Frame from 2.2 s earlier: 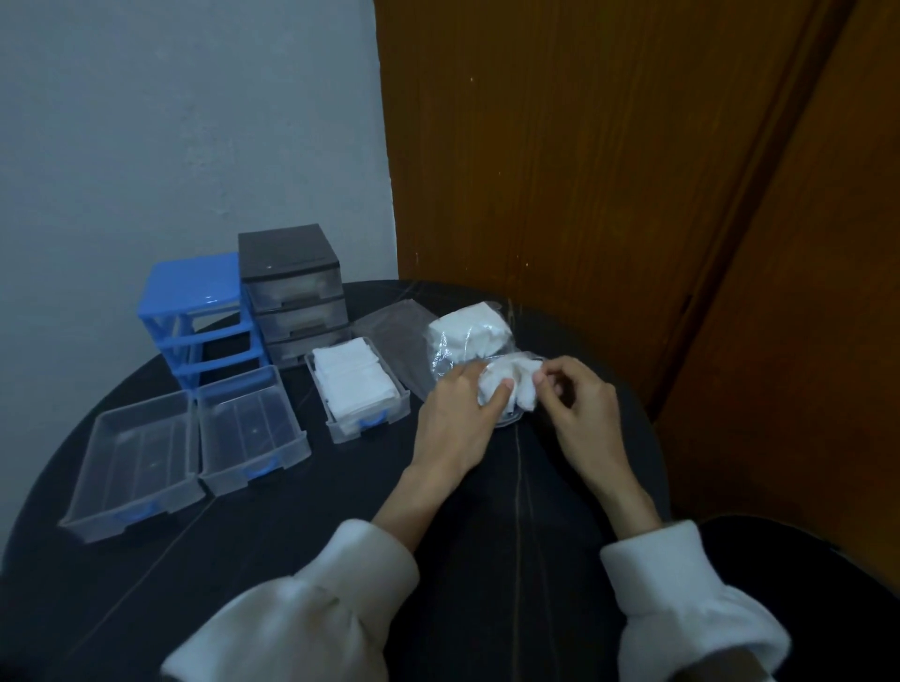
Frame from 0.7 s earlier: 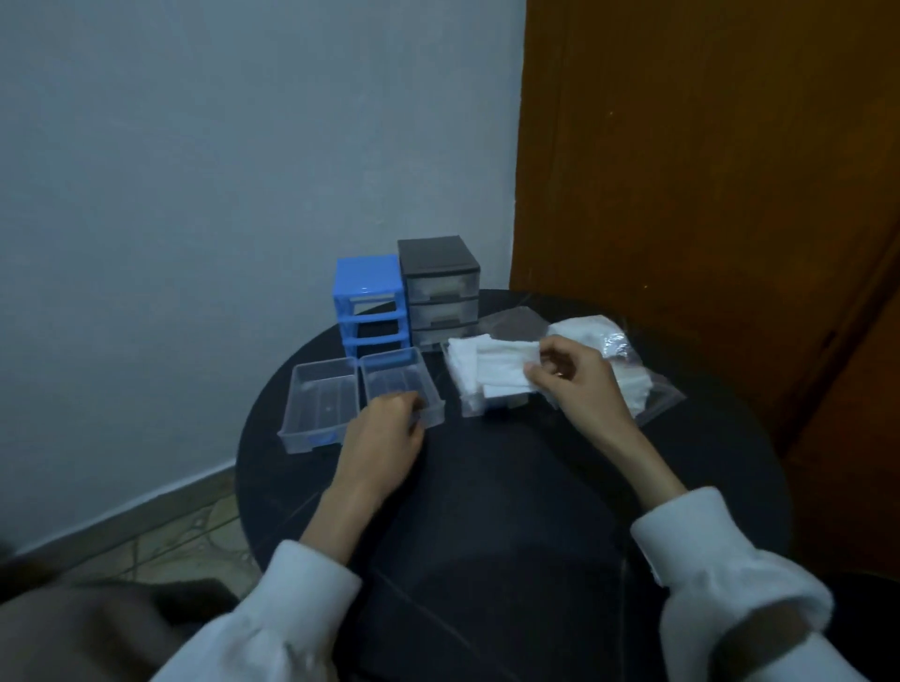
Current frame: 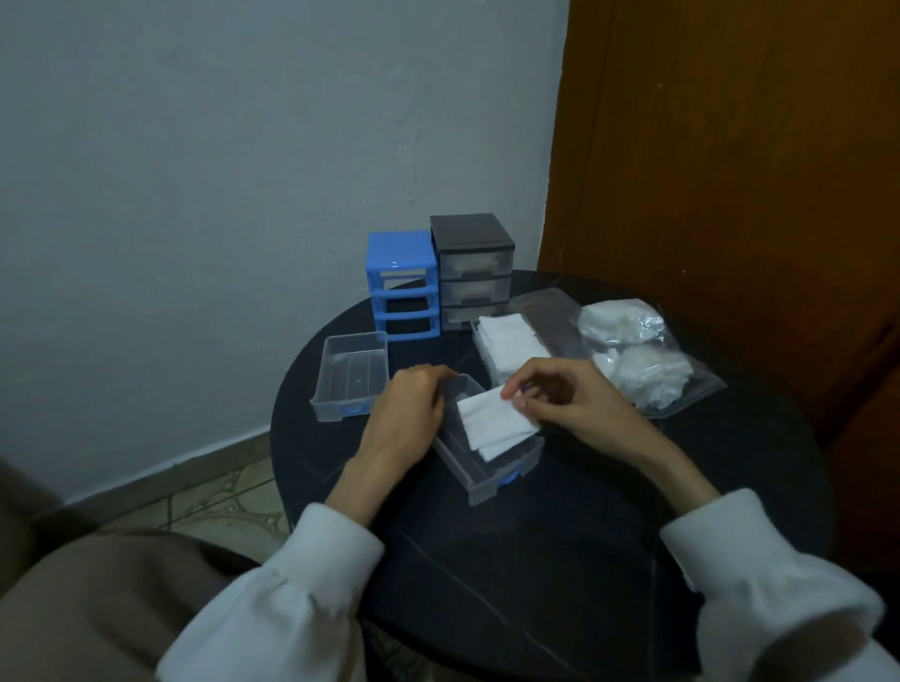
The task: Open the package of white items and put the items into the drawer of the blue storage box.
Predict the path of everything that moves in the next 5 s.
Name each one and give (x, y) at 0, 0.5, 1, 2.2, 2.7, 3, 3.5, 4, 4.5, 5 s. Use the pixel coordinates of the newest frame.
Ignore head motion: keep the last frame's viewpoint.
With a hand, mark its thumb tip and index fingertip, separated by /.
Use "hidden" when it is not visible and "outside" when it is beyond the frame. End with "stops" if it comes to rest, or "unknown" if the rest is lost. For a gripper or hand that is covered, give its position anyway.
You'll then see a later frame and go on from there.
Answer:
clear plastic drawer with blue handle: (481, 439) (507, 437) (518, 425) stops
clear plastic bag of cotton pads: (640, 357) (640, 357) (640, 357) (639, 341) (637, 338) (645, 341) (628, 345) stops
bunch of white cotton pads: (496, 420) (530, 446) (554, 430) stops
bunch of white cotton pads: hidden hidden hidden (675, 374) (701, 393) (728, 404) (629, 375) (503, 392) (484, 414) (477, 418)
left hand: (442, 387)/(461, 365) (463, 387)/(483, 369) (487, 358)/(502, 349) (656, 367)/(660, 344) (656, 369)/(659, 346) (670, 372)/(669, 338) (538, 333)/(553, 323) (476, 370)/(490, 349) (477, 385)/(481, 358) (476, 383)/(483, 357)
right hand: (510, 399)/(503, 396) (533, 422)/(520, 442) (605, 399)/(592, 408) (685, 381)/(682, 371) (731, 392)/(727, 392) (760, 401)/(750, 395) (658, 355)/(652, 341) (516, 368)/(517, 361) (494, 387)/(481, 394) (480, 421)/(457, 403)

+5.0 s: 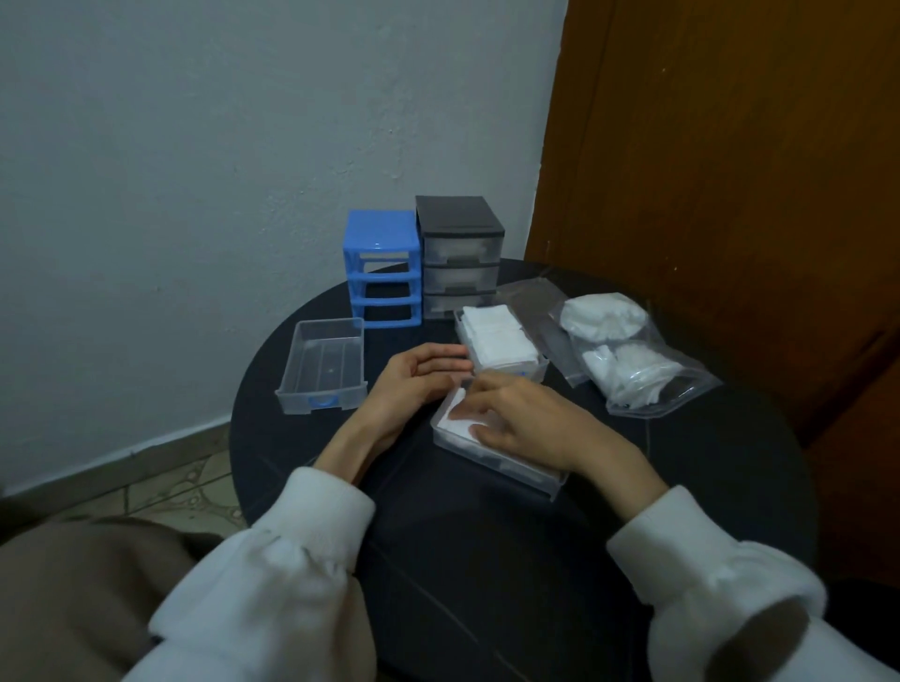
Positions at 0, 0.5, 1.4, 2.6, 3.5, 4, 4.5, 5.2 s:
clear plastic bag of cotton pads: (624, 354) (624, 354) (626, 336) (623, 334) (627, 345) (627, 345) (627, 345) (621, 339)
bunch of white cotton pads: (461, 418) (482, 417) stops
bunch of white cotton pads: hidden hidden (651, 375) (693, 367) (539, 438) (534, 441) (552, 454) (552, 454)
left hand: (461, 380)/(469, 352) (474, 331)/(494, 314) (643, 375)/(646, 348) (641, 379)/(648, 340) (458, 382)/(482, 368) (461, 381)/(480, 367) (509, 341)/(521, 331) (639, 383)/(651, 358)
right hand: (464, 422)/(440, 401) (612, 383)/(593, 371) (654, 381)/(661, 368) (704, 351)/(696, 344) (542, 415)/(534, 413) (529, 431)/(511, 420) (612, 395)/(604, 402) (638, 390)/(657, 365)

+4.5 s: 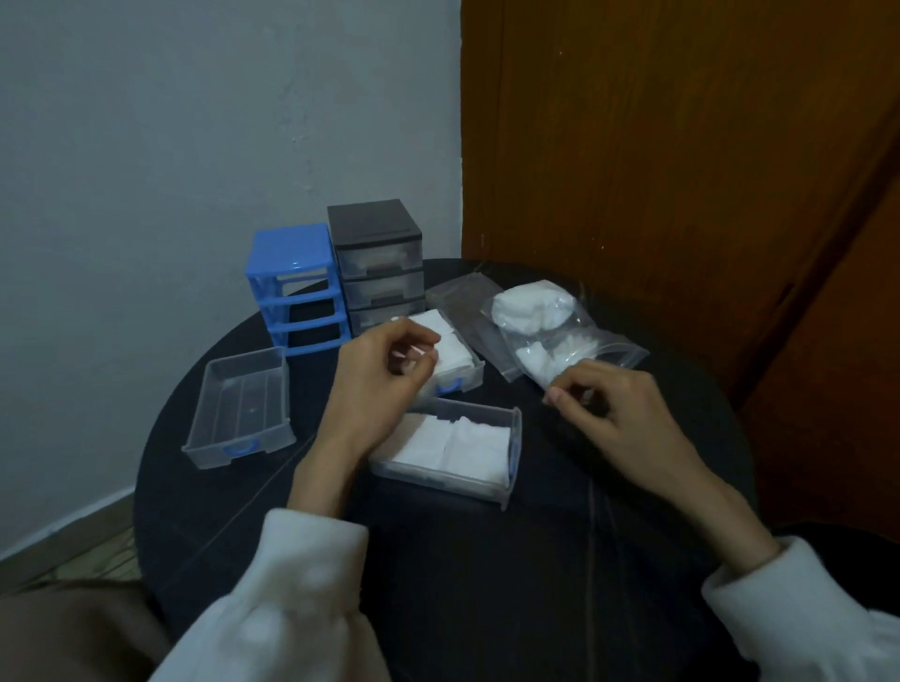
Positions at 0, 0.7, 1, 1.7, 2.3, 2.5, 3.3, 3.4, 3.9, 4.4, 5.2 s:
clear plastic bag of cotton pads: (553, 335) (551, 330) (550, 332) (546, 334) (545, 334) (545, 334) (551, 337) (552, 337) (536, 350) stops
bunch of white cotton pads: hidden (582, 362) (592, 364) (593, 367) (603, 365) (605, 365) (656, 363) (663, 360) (561, 366) (425, 417) (400, 441)
left hand: (435, 351)/(445, 338) (575, 372)/(584, 344) (572, 370)/(580, 344) (576, 370)/(580, 344) (566, 370)/(577, 351) (576, 371)/(579, 347) (565, 374)/(571, 355) (566, 374)/(573, 354) (461, 353)/(477, 342) (387, 406)/(401, 384) (390, 406)/(397, 386)
right hand: (545, 392)/(539, 400) (576, 378)/(591, 350) (597, 375)/(596, 347) (577, 379)/(595, 350) (604, 378)/(605, 359) (592, 371)/(605, 359) (664, 355)/(653, 351) (674, 348)/(663, 342) (568, 348)/(575, 329) (432, 390)/(433, 372) (405, 449)/(389, 407)

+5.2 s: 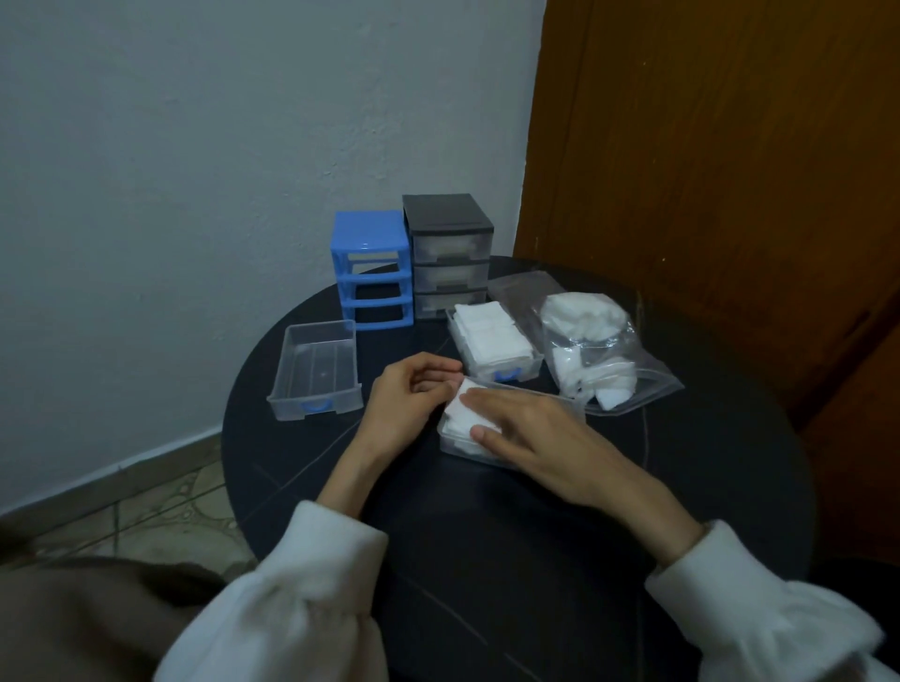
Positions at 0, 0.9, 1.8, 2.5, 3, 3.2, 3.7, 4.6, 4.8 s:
bunch of white cotton pads: (470, 413) (472, 414) (488, 408) stops
bunch of white cotton pads: hidden hidden (623, 387) (622, 387) (664, 372) (645, 372) (549, 421) (541, 429) (542, 430)
left hand: (452, 385)/(461, 367) (454, 383)/(465, 365) (601, 371)/(616, 361) (607, 365)/(618, 347) (612, 377)/(620, 349) (571, 365)/(590, 335) (462, 378)/(498, 365) (461, 380)/(498, 374) (463, 380)/(499, 374)
right hand: (470, 423)/(455, 384) (480, 413)/(451, 392) (634, 402)/(631, 362) (617, 385)/(632, 356) (670, 357)/(682, 335) (649, 351)/(656, 338) (541, 390)/(538, 385) (536, 462)/(508, 431) (542, 457)/(506, 415)

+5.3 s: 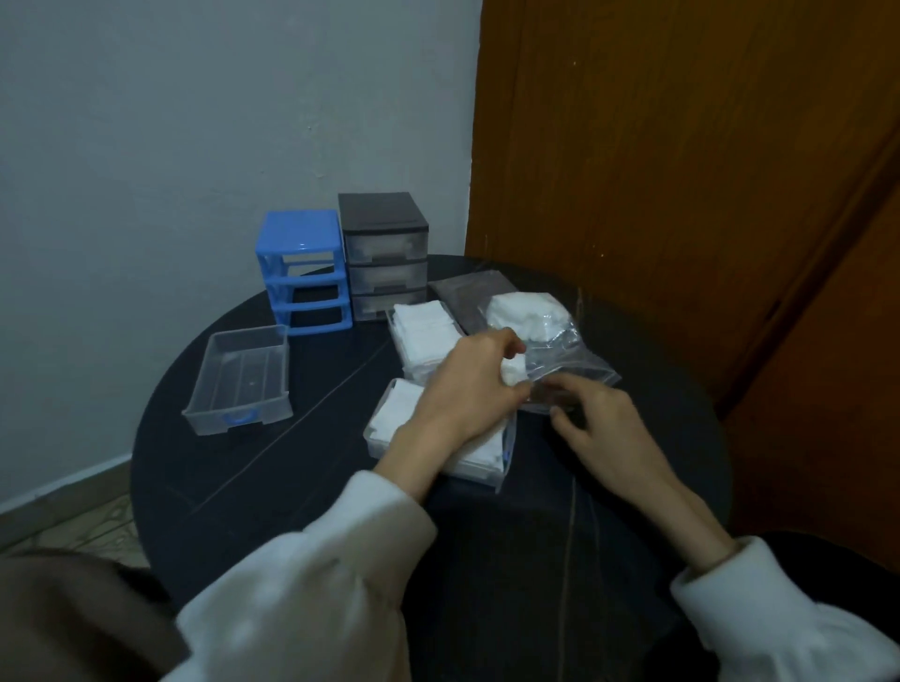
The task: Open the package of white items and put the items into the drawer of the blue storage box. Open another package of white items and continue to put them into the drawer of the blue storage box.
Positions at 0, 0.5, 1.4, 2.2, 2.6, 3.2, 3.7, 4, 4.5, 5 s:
clear plastic drawer with blue handle: (440, 435) (440, 435) (440, 435) (440, 435) (440, 435) (411, 430) (377, 406) (362, 372) (360, 353) (360, 353)
clear plastic bag of cotton pads: (543, 346) (543, 343) (531, 343) (531, 343) (531, 343) (531, 343) (530, 338) (525, 339) (525, 341) (538, 346)
bunch of white cotton pads: (482, 447) (482, 447) (482, 447) (482, 447) (482, 447) (422, 448) (402, 416) (379, 381) (371, 368) (363, 353)
bunch of white cotton pads: (515, 370) (522, 380) (498, 386) (387, 424) (406, 409) (391, 399) (349, 375) (343, 341) (351, 335) (351, 335)
left hand: (527, 377)/(523, 341) (519, 367)/(528, 351) (379, 372)/(402, 350) (380, 392)/(397, 377) (380, 395)/(398, 376) (354, 364)/(380, 341) (397, 398)/(384, 355) (374, 362)/(381, 326) (405, 314)/(428, 288) (531, 316)/(521, 284)
right hand: (549, 406)/(531, 377) (529, 403)/(515, 380) (489, 356)/(489, 336) (382, 407)/(367, 385) (384, 474)/(367, 397) (399, 468)/(406, 381) (501, 364)/(501, 330) (498, 363)/(501, 342) (519, 325)/(512, 316) (549, 304)/(564, 290)

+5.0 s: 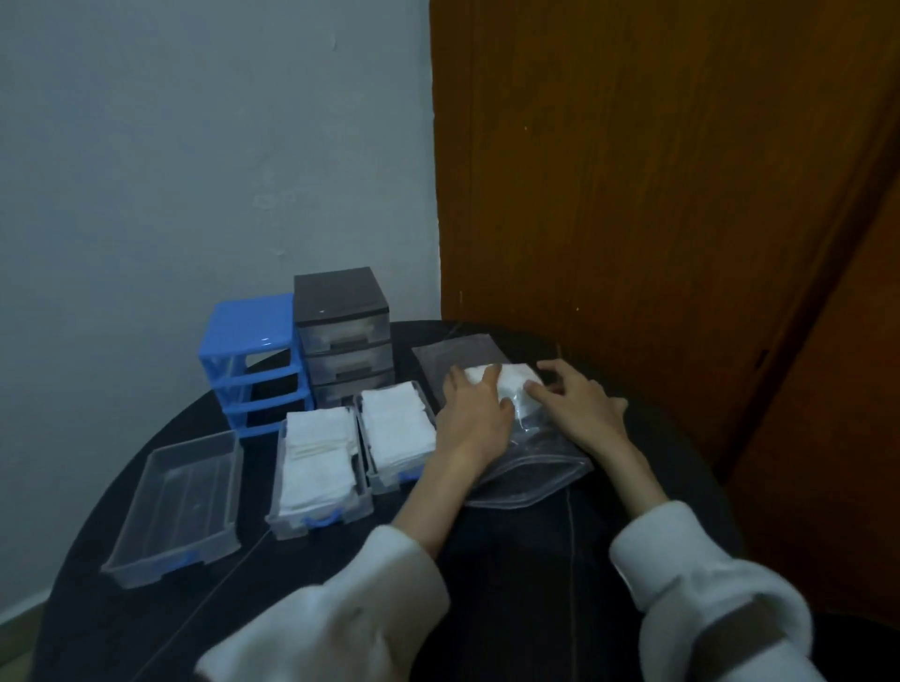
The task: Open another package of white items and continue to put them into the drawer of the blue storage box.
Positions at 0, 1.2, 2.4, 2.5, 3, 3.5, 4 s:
clear plastic bag of cotton pads: (517, 429) (518, 411) (523, 408) (534, 394) (543, 387) (523, 396) (552, 406)
left hand: (507, 393)/(494, 357) (514, 346)/(516, 344) (518, 324)/(498, 297) (534, 345)/(514, 302) (519, 331)/(527, 335) (495, 336)/(507, 337) (550, 354)/(555, 343)
right hand: (526, 377)/(540, 357) (542, 358)/(536, 341) (569, 341)/(578, 333) (586, 341)/(601, 335) (575, 338)/(567, 333) (551, 350)/(546, 345) (573, 367)/(569, 367)

